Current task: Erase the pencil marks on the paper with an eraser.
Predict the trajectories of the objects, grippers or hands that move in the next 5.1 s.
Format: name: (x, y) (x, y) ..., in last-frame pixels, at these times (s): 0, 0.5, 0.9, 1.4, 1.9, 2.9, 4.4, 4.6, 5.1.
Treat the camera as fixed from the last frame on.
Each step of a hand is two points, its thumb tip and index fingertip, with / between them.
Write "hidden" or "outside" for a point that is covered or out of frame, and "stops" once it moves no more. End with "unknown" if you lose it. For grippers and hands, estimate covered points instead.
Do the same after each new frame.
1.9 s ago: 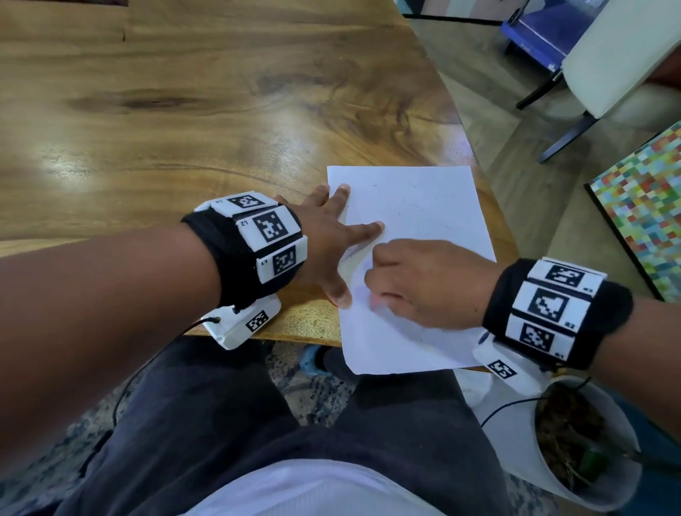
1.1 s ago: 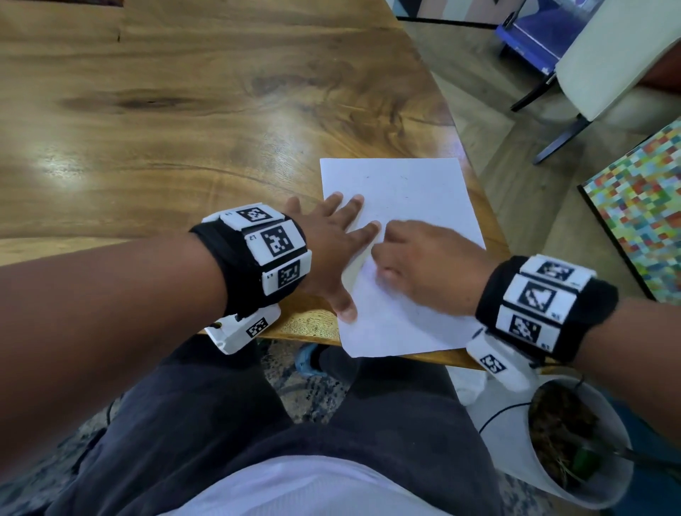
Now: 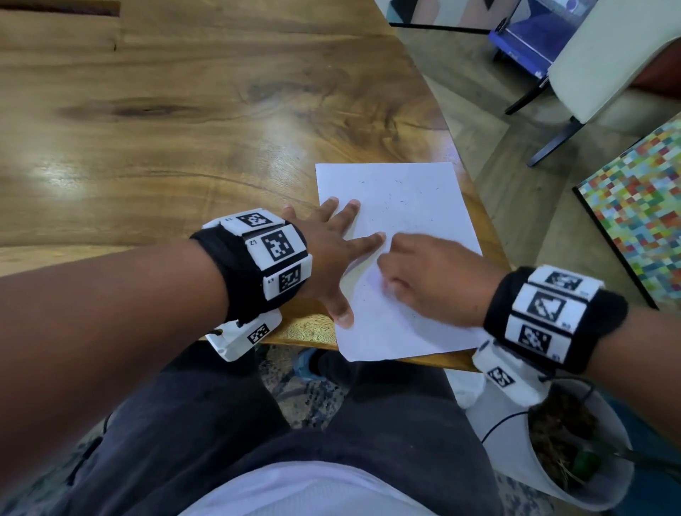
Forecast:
white sheet of paper: (400, 256) (402, 240) (405, 233) (405, 233) (405, 233) (403, 244) (399, 249) stops
left hand: (347, 322)/(380, 228) (357, 302)/(383, 222) (360, 323)/(381, 225) (360, 324)/(380, 226) (360, 324)/(380, 225) (364, 322)/(380, 241) (356, 319)/(381, 226) (356, 319)/(382, 226) (357, 321)/(398, 238)
right hand: (392, 275)/(393, 279) (405, 241)/(409, 246) (376, 308)/(376, 308) (381, 312)/(383, 314) (391, 316)/(396, 317) (423, 265)/(424, 272) (413, 229)/(418, 237) (426, 224)/(426, 231) (425, 242)/(429, 250)

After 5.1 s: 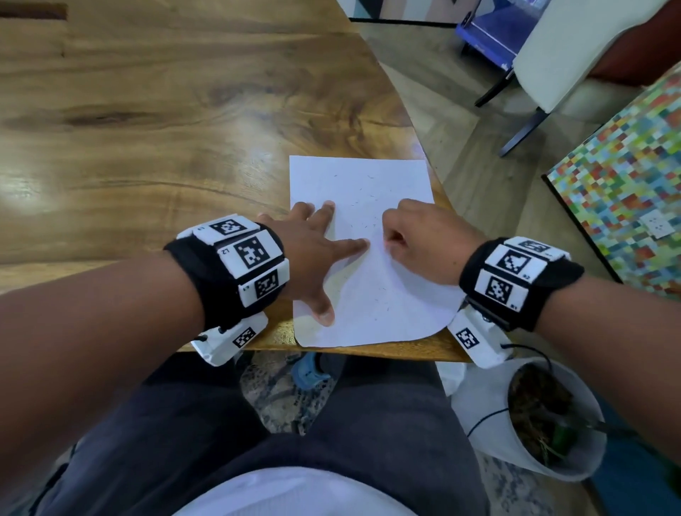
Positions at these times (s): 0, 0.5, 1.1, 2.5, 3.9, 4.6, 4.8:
small pink eraser: hidden hidden (404, 285) hidden hidden hidden (396, 258)
left hand: (329, 321)/(367, 236) (350, 321)/(368, 244) (347, 321)/(369, 246) (368, 309)/(388, 245) (367, 310)/(379, 242) (363, 310)/(377, 241) (356, 313)/(371, 243)
right hand: (392, 239)/(396, 246) (410, 250)/(414, 257) (409, 279)/(414, 285) (405, 256)/(412, 264) (388, 179)/(385, 188) (388, 198)/(386, 205) (398, 248)/(398, 253)

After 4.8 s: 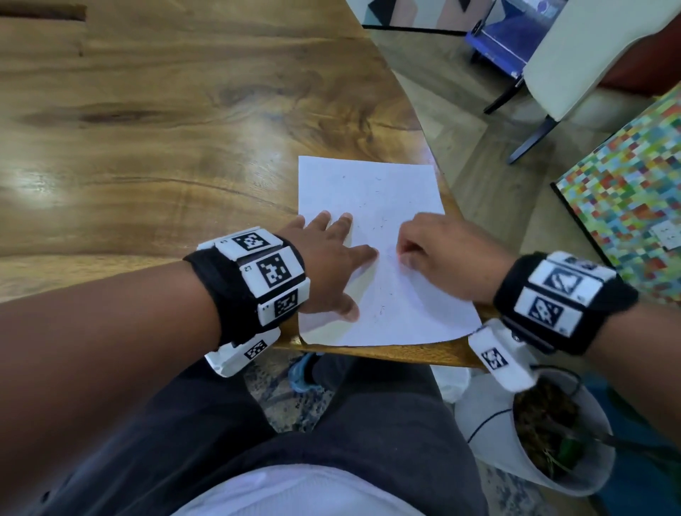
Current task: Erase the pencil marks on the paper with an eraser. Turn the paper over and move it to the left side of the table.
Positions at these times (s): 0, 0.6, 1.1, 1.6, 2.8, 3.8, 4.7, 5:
white sheet of paper: (380, 249) (380, 249) (380, 249) (380, 249) (371, 257) (480, 97) (487, 107) (442, 92)
small pink eraser: (403, 260) hidden hidden (368, 252) hidden hidden hidden hidden
left hand: (361, 314)/(378, 244) (357, 333)/(374, 241) (355, 334)/(372, 243) (362, 279)/(356, 241) (306, 233)/(294, 222) (362, 150)/(386, 127) (360, 171)/(357, 189) (320, 128)/(320, 137)
right hand: (405, 251)/(405, 255) (402, 278)/(407, 284) (388, 275)/(394, 279) (369, 249)/(379, 247) (444, 230)/(442, 235) (530, 170)/(544, 183) (535, 180)/(551, 204) (541, 135)/(548, 149)

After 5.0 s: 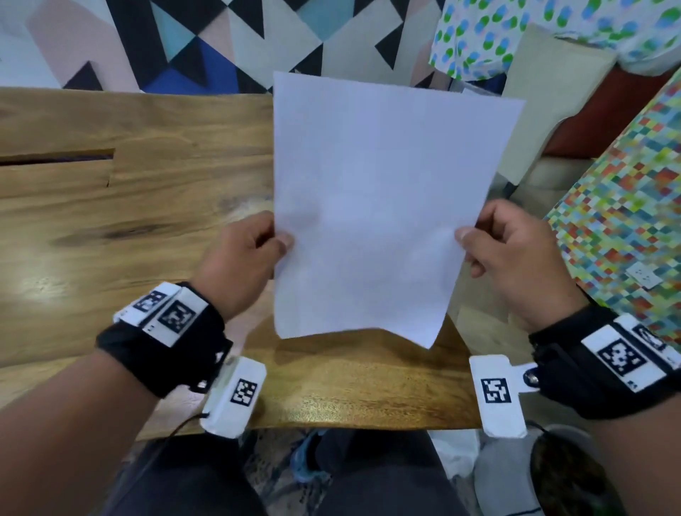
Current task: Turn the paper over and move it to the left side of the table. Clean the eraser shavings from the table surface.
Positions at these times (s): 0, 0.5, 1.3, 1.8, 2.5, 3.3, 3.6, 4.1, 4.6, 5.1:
white sheet of paper: (378, 211) (219, 307) (154, 319) (133, 333) stops
left hand: (294, 237)/(297, 241) (125, 320)/(129, 309) (259, 384)/(268, 334) (316, 342)/(304, 301) (395, 321)/(368, 277) (345, 320)/(320, 279) (378, 347)/(355, 323) (412, 401)/(364, 330) (406, 380)/(355, 318) (418, 366)/(366, 312)
right hand: (459, 229)/(466, 239) (285, 292)/(282, 293) (363, 301)/(365, 284) (387, 267)/(381, 269) (421, 309)/(414, 299) (395, 285)/(375, 284) (381, 312)/(362, 298) (398, 327)/(384, 322) (399, 317)/(384, 309) (408, 294)/(399, 286)

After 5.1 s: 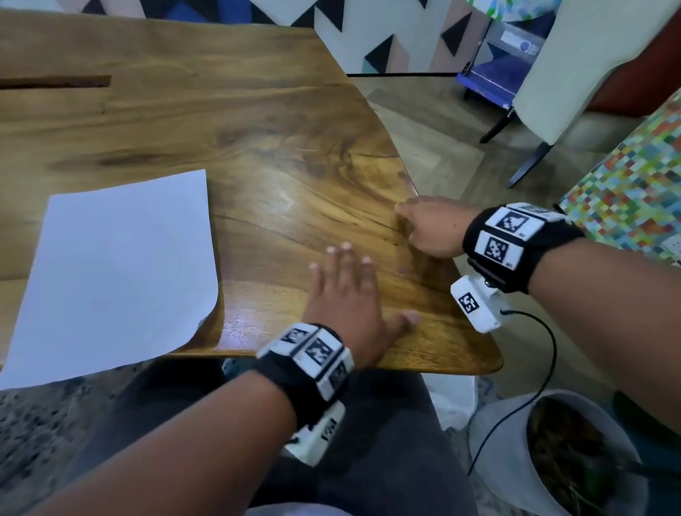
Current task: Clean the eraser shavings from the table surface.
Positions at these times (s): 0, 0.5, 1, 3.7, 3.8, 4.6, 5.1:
white bin with plastic liner: (451, 399) (451, 399) (451, 399) (491, 323) (490, 322) (494, 330) (489, 330)
left hand: (414, 307)/(364, 253) (386, 296)/(346, 240) (385, 285)/(350, 234) (436, 302)/(373, 252) (481, 328)/(424, 266) (544, 319)/(482, 266) (472, 291)/(418, 236)
right hand: (412, 235)/(402, 228) (424, 275)/(414, 258) (419, 289)/(405, 281) (564, 353)/(567, 361) (566, 358)/(567, 361) (565, 364)/(563, 366) (561, 364)/(562, 361)

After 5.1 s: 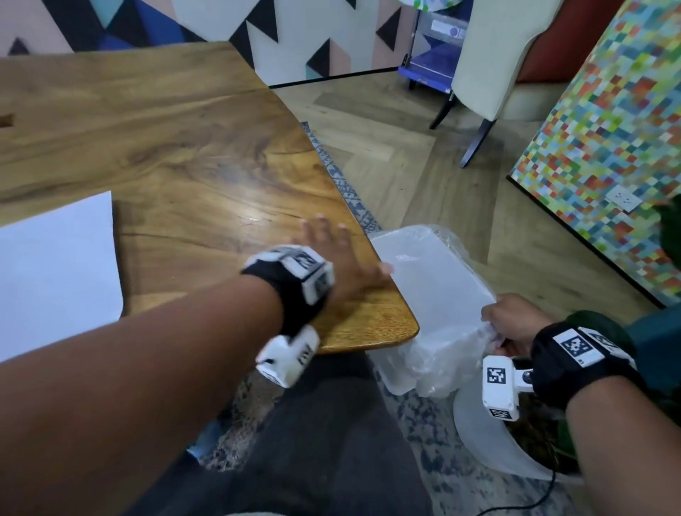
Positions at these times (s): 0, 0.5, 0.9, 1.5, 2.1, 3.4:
white bin with plastic liner: (431, 303) (434, 297) (437, 304) (439, 303) (438, 319) (435, 324)
left hand: (384, 266)/(333, 222) (395, 273)/(354, 228) (317, 261)/(272, 233) (333, 291)/(298, 242) (455, 322)/(424, 264) (446, 318)/(404, 259)
right hand: (490, 322)/(489, 319) (494, 315)/(494, 314) (495, 322)/(493, 323) (501, 321)/(500, 322) (494, 335)/(491, 337) (488, 338)/(485, 341)

